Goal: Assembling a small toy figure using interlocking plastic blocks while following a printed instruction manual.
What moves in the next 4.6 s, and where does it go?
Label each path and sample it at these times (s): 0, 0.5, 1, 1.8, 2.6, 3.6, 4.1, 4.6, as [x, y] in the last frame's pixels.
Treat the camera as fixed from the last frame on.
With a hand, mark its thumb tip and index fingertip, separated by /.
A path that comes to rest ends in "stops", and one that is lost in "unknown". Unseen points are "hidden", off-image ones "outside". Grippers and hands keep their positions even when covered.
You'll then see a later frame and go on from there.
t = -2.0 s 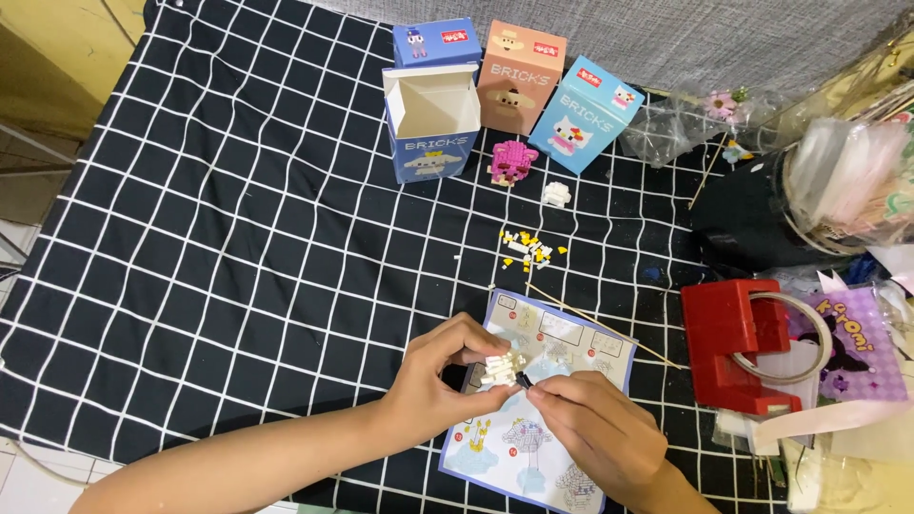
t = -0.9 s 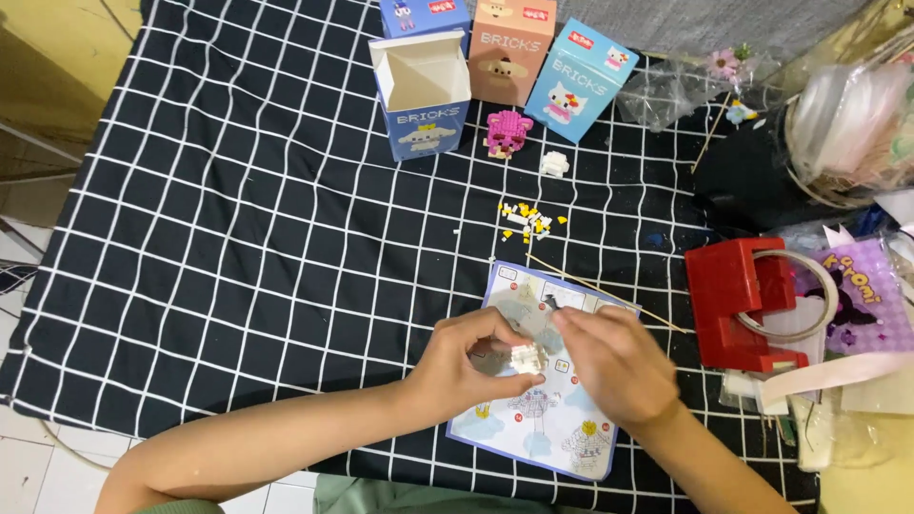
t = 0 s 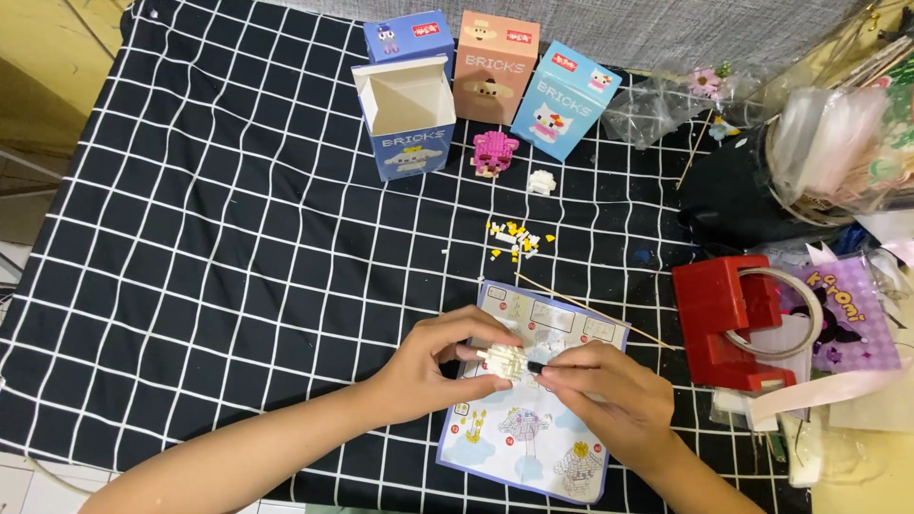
partly built white brick figure: [504, 363] [497, 370] [496, 383] [503, 397] [505, 401] [508, 393] [511, 382] [513, 395]
small black brick separator tool: [536, 367] [525, 373] [523, 377] [527, 397] [527, 401] [529, 388] [528, 379] [527, 406]
left hand: [507, 386]/[520, 344] [505, 391]/[512, 356] [498, 388]/[514, 372] [490, 400]/[513, 399] [495, 408]/[513, 398] [496, 400]/[518, 387] [497, 388]/[516, 375] [501, 408]/[519, 390]
right hand: [547, 384]/[547, 378] [530, 384]/[539, 373] [529, 391]/[535, 376] [532, 411]/[537, 391] [532, 407]/[539, 392] [536, 399]/[539, 381] [527, 395]/[541, 389] [531, 424]/[538, 404]

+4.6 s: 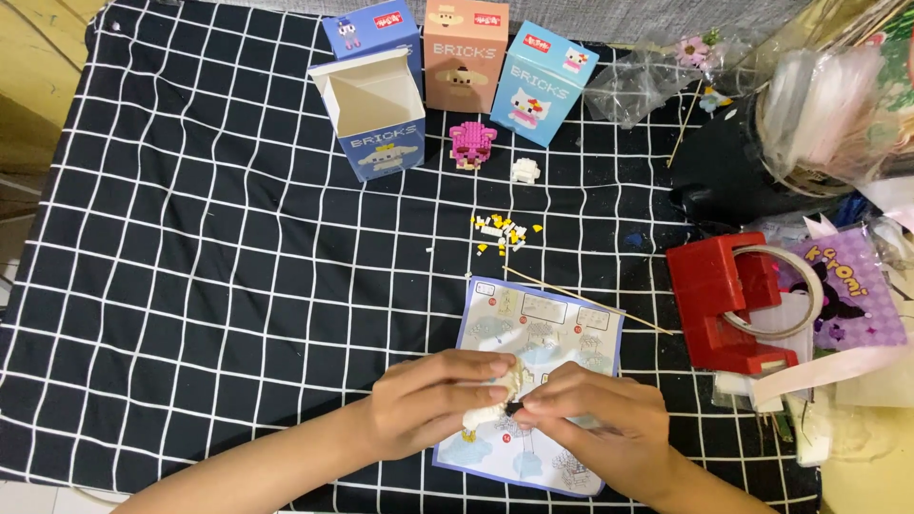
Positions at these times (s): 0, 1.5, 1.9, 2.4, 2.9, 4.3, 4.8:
partly built white brick figure: [497, 398] [485, 368] [486, 360] [487, 361] [486, 362] [487, 368] [491, 391]
small black brick separator tool: [513, 408] [506, 377] [508, 374] [506, 373] [505, 376] [550, 376] [601, 332]
left hand: [486, 412]/[503, 393] [494, 394]/[504, 341] [494, 385]/[508, 346] [493, 385]/[507, 349] [493, 389]/[507, 337] [488, 390]/[501, 339] [485, 413]/[502, 371]
right hand: [518, 426]/[523, 406] [524, 399]/[516, 377] [526, 395]/[517, 377] [524, 393]/[515, 376] [523, 396]/[514, 379] [562, 401]/[559, 374] [600, 348]/[598, 309]

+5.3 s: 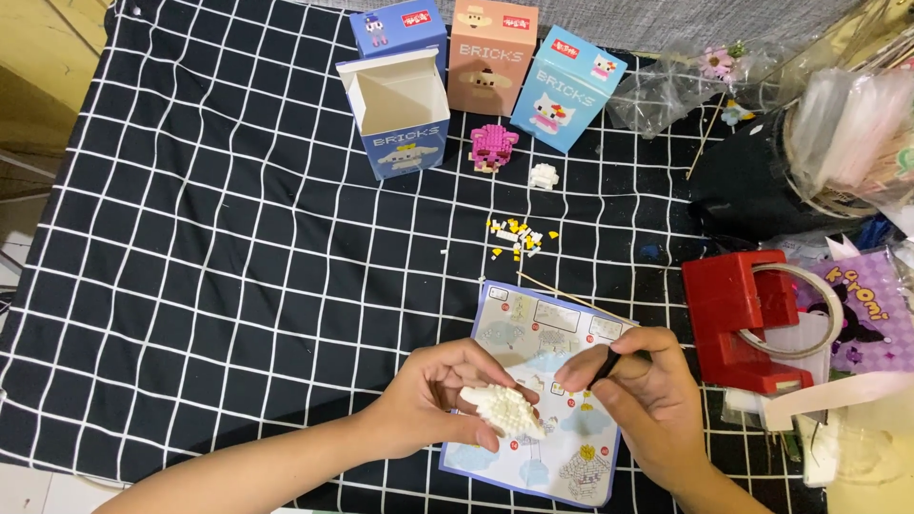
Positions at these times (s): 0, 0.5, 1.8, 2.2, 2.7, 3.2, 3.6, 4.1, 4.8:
partly built white brick figure: [504, 408] [504, 414] [497, 381] [506, 388] [513, 387] [512, 388] [508, 376] [496, 356] [497, 351]
small black brick separator tool: [604, 367] hidden [522, 403] [525, 406] [528, 407] [530, 405] [529, 390] [524, 381] [526, 374]
left hand: [498, 447]/[508, 390] [509, 458]/[512, 397] [509, 410]/[506, 366] [513, 420]/[513, 375] [516, 419]/[524, 372] [517, 420]/[524, 373] [517, 399]/[520, 362] [506, 379]/[501, 350] [509, 372]/[504, 342]
right hand: [603, 381]/[615, 350] [559, 434]/[568, 417] [526, 417]/[526, 415] [535, 418]/[538, 414] [540, 418]/[543, 415] [543, 417]/[545, 419] [538, 401]/[539, 405] [523, 388]/[525, 397] [531, 380]/[521, 384]

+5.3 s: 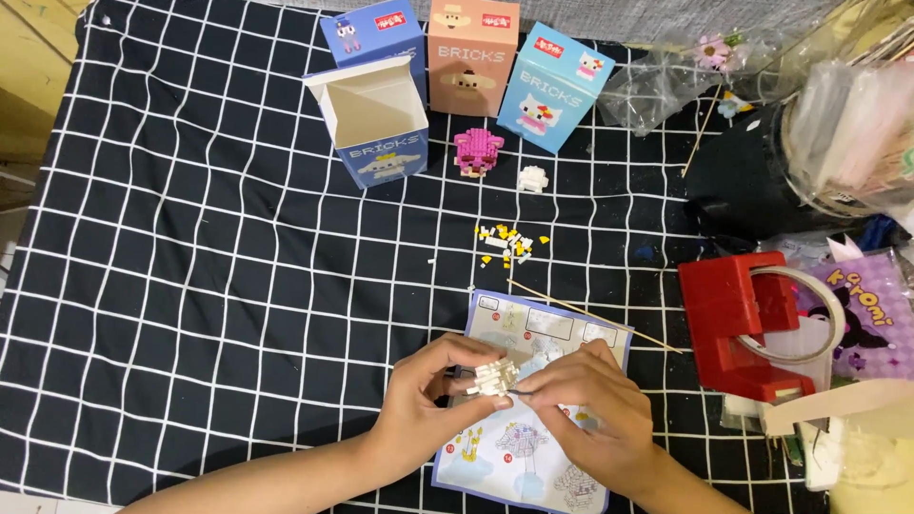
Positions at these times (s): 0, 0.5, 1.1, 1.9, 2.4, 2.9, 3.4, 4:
partly built white brick figure: [494, 378] [492, 377] [492, 382] [491, 385] [492, 391] [494, 374] [475, 388] [494, 371]
small black brick separator tool: [520, 393] [513, 393] [532, 390] [518, 396] [517, 387] [526, 373] [522, 389] hidden
left hand: [505, 407]/[497, 366] [503, 404]/[499, 364] [506, 414]/[494, 368] [506, 413]/[487, 372] [504, 404]/[495, 374] [508, 396]/[500, 362] [494, 426]/[487, 377] [484, 409]/[505, 362]
right hand: [525, 395]/[532, 402] [528, 391]/[529, 406] [529, 397]/[547, 400] [521, 403]/[535, 409] [520, 398]/[528, 402] [521, 391]/[537, 387] [517, 404]/[516, 386] [532, 387]/[528, 379]

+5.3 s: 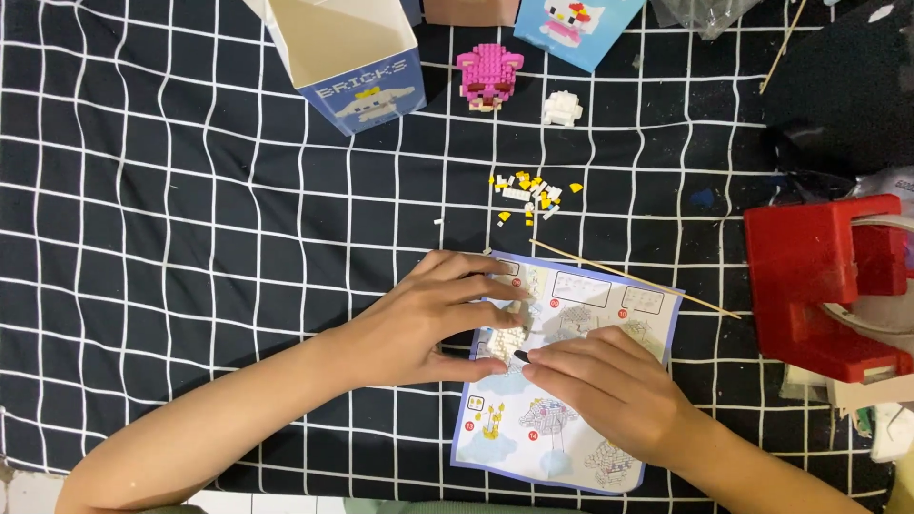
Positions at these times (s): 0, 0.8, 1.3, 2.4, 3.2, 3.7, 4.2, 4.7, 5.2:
partly built white brick figure: [506, 340] [504, 339] [504, 344] [497, 358] [497, 357] [500, 355] [506, 352] stops
small black brick separator tool: [521, 356] [517, 356] [533, 329] [524, 346] hidden hidden hidden hidden hidden
left hand: [505, 375]/[522, 330] [500, 376]/[519, 329] [502, 380]/[520, 331] [500, 393]/[519, 340] [498, 387]/[516, 333] [487, 401]/[530, 331] [493, 407]/[540, 315] [497, 375]/[540, 315] [497, 374]/[539, 314]
right hand: [541, 389]/[529, 371] [541, 405]/[528, 377] [549, 357]/[573, 398] [519, 361]/[519, 357] [520, 347]/[525, 344] [519, 372]/[523, 354] [523, 352]/[532, 348] [519, 357]/[524, 347] [520, 364]/[525, 349]

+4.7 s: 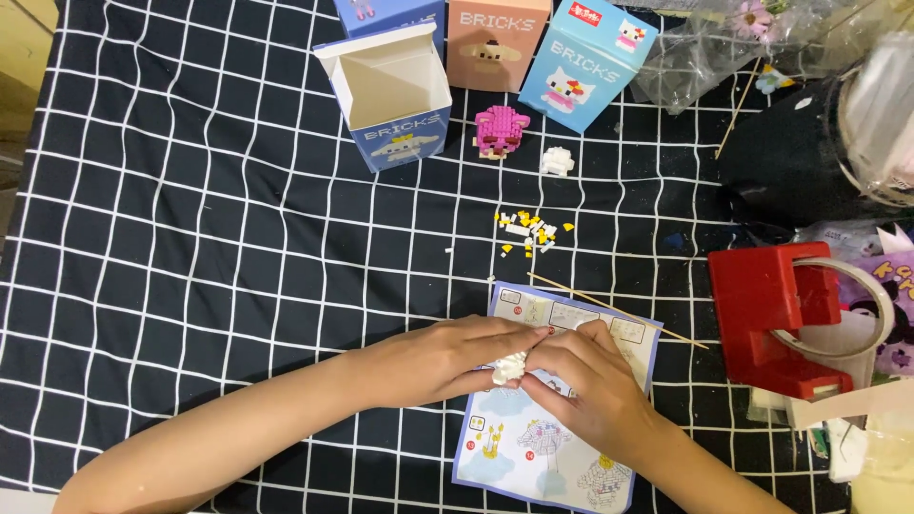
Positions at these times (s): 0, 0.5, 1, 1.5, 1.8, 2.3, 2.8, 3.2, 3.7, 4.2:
left hand: [502, 388]/[543, 332] [504, 385]/[542, 331] [508, 388]/[546, 330] [511, 387]/[547, 310] [514, 393]/[542, 304] [517, 389]/[551, 316] stops
right hand: [519, 376]/[525, 365] [519, 383]/[524, 368] [528, 381]/[556, 367] [524, 377]/[544, 352] [525, 377]/[545, 344] [529, 379]/[553, 355] [531, 383]/[553, 346] [530, 382]/[553, 344] [532, 384]/[552, 348] [549, 388]/[554, 381]

